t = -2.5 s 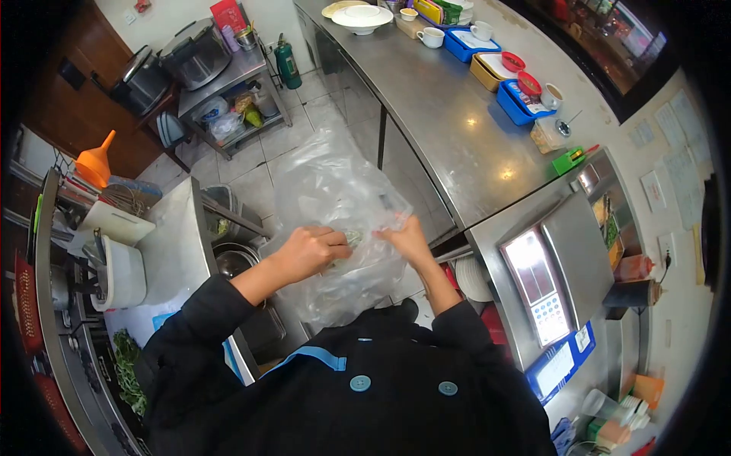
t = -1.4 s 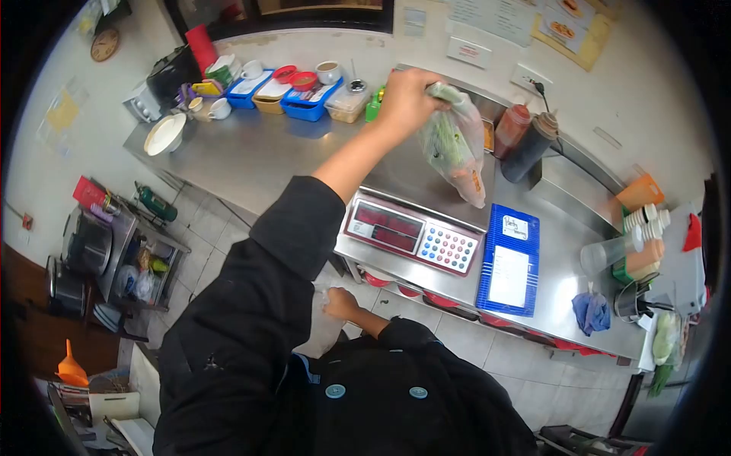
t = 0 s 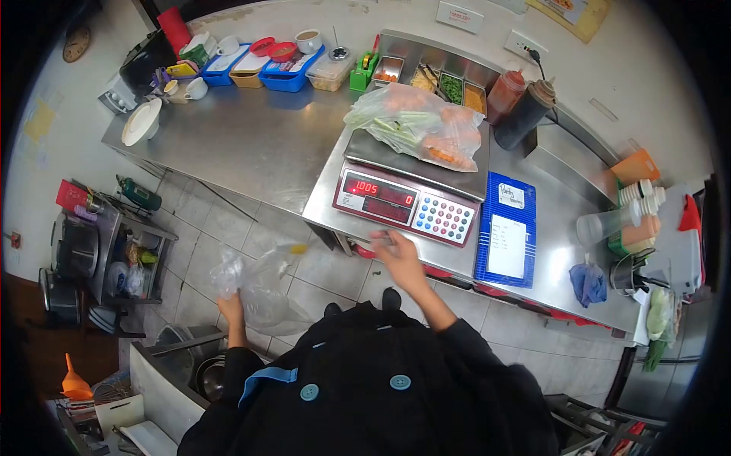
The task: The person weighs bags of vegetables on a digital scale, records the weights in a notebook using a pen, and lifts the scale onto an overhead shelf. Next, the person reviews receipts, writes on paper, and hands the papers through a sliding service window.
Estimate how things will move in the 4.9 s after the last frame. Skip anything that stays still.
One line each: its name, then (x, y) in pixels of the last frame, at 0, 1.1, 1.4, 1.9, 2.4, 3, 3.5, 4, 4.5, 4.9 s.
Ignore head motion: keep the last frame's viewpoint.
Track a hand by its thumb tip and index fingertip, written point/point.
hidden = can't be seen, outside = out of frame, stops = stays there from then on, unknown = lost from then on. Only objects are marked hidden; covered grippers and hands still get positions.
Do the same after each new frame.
large clear plastic bag with yellow tape: (263, 290) (264, 299) (268, 308) stops
black pen: (387, 238) (521, 254) (515, 252) (517, 253) (517, 254) (518, 254) (518, 255) (522, 255) stops
left hand: (237, 286)/(231, 282) (240, 300)/(238, 302) (247, 308)/(242, 309) stops
right hand: (372, 243)/(374, 231) (500, 234)/(502, 246) (494, 234)/(495, 244) (495, 235)/(496, 245) (497, 235)/(498, 246) (499, 236)/(500, 247) (501, 237)/(502, 248) (502, 238)/(504, 249) (507, 239)/(508, 251) (508, 239)/(509, 251)

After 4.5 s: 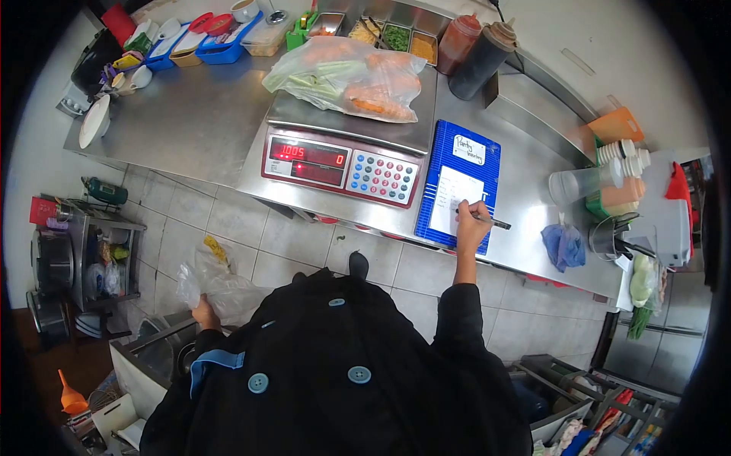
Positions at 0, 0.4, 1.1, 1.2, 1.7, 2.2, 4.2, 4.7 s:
large clear plastic bag with yellow tape: (222, 287) (221, 288) (221, 288) (222, 287) (149, 268) (94, 298) (125, 403) (154, 417)
black pen: (485, 219) (485, 218) (486, 218) (492, 220) (314, 219) (154, 223) (67, 336) hidden
left hand: (204, 289)/(200, 293) (204, 291)/(199, 293) (203, 289)/(199, 290) (203, 288)/(200, 291) (146, 287)/(146, 286) (111, 310)/(113, 311) (140, 403)/(142, 403) (161, 412)/(166, 415)
right hand: (463, 198)/(464, 211) (464, 198)/(465, 211) (465, 199)/(466, 212) (472, 197)/(474, 211) (291, 202)/(289, 189) (141, 229)/(142, 226) (70, 340)/(71, 342) (84, 343)/(85, 343)

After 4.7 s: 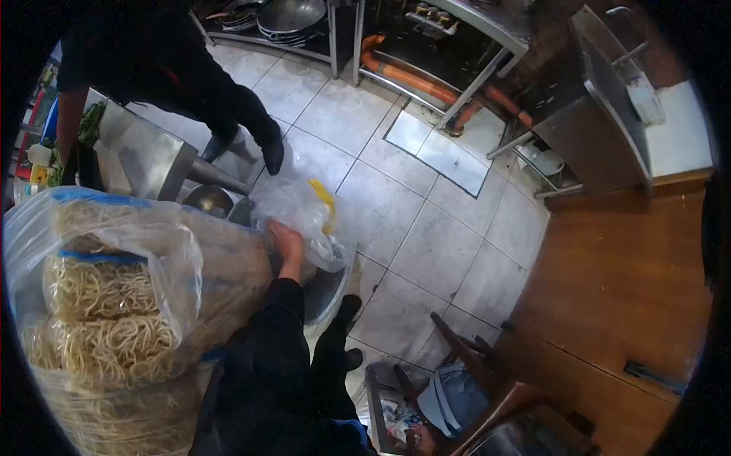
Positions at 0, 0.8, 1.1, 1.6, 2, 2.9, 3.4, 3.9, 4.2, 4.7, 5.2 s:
large clear plastic bag with yellow tape: (300, 219) (291, 277) (288, 308) hidden hidden hidden hidden hidden hidden hidden hidden
bag of carrots and green vegetables: (73, 409) (73, 409) (73, 409) (73, 409) (73, 409) (73, 409) (73, 409) (68, 403) (67, 403) (59, 394) hidden
black pen: hidden hidden hidden hidden (145, 426) (63, 365) (58, 360) (57, 359) (56, 359) (49, 325) (53, 311)
left hand: (289, 226)/(279, 219) (332, 285)/(324, 268) (335, 412)/(339, 403) (238, 439)/(239, 434) (187, 446)/(191, 444) (86, 416)/(84, 416) unknown
right hand: (409, 432)/(415, 426) (392, 436)/(393, 429) (366, 436)/(368, 430) (286, 425)/(285, 420) (146, 431)/(143, 422) (57, 366)/(63, 368) (60, 367)/(60, 366) (59, 367)/(61, 366) (59, 367)/(60, 366) (50, 330)/(50, 326) (114, 283)/(117, 280)

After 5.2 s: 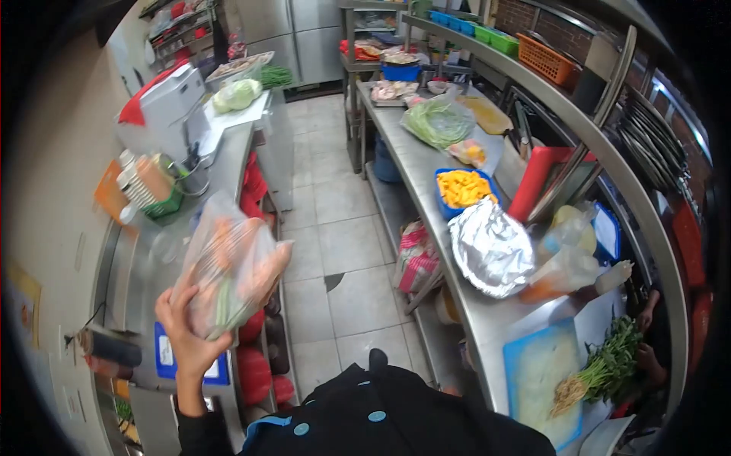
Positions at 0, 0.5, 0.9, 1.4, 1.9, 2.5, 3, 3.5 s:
bag of carrots and green vegetables: (231, 269) (436, 128) (468, 106) (469, 113) (450, 121) stops
red and steel digital scale: (171, 420) (171, 420) (171, 420) (171, 420) (171, 420) (171, 420) (171, 439) (144, 432)
black pen: (360, 374) (395, 368) (418, 362) (423, 354) (402, 313) (221, 368) (185, 386) (131, 355)
left hand: (222, 329)/(192, 288) (418, 147)/(429, 119) (465, 124)/(468, 102) (460, 126)/(459, 106) (249, 280)/(241, 270) outside outside outside
right hand: (438, 392)/(442, 392) (438, 362)/(437, 369) (417, 355)/(411, 362) (425, 350)/(423, 354) (397, 313)/(400, 315) (213, 376)/(212, 376) (181, 396)/(179, 393) (135, 373)/(141, 375)

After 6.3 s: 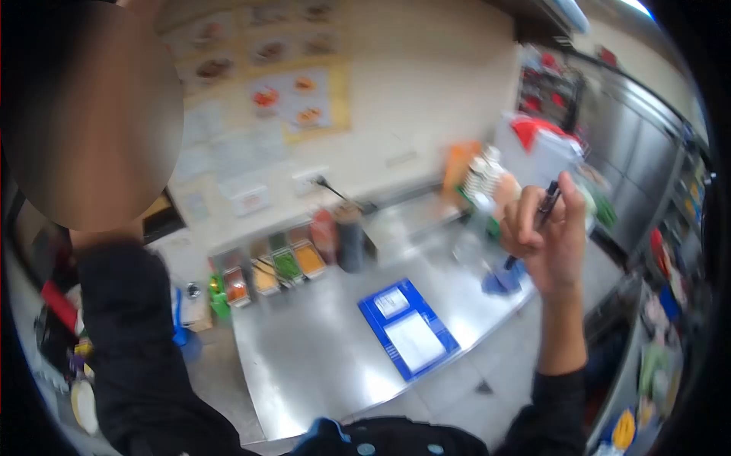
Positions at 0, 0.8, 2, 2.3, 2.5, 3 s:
black pen: (535, 222) (636, 387) (430, 396) (361, 436) outside (162, 449)
small white note paper: (415, 341) (415, 341) (391, 371) (328, 418) (262, 430) (180, 434)
right hand: (559, 171)/(526, 235) (659, 380)/(645, 381) (429, 393)/(418, 387) (351, 443)/(344, 445) outside outside/(162, 452)

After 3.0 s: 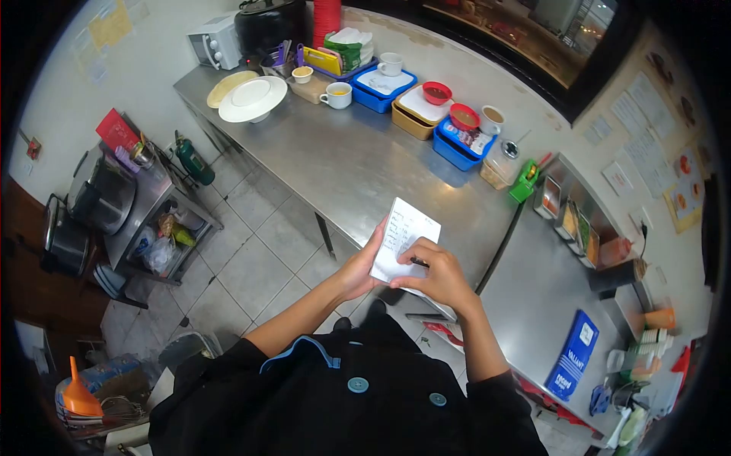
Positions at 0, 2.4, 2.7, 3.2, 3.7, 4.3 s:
black pen: (418, 262) hidden (439, 211) (475, 287) (444, 198) (409, 208)
small white note paper: (405, 243) (425, 145) (421, 180) (485, 243) (459, 177) (425, 185)
stack of printed receipts: hidden hidden hidden (422, 180) (395, 172) (389, 162)
right hand: (395, 280)/(405, 261) (434, 165)/(430, 170) (436, 197)/(438, 200) (491, 265)/(491, 271) (441, 198)/(444, 191) (408, 206)/(411, 202)

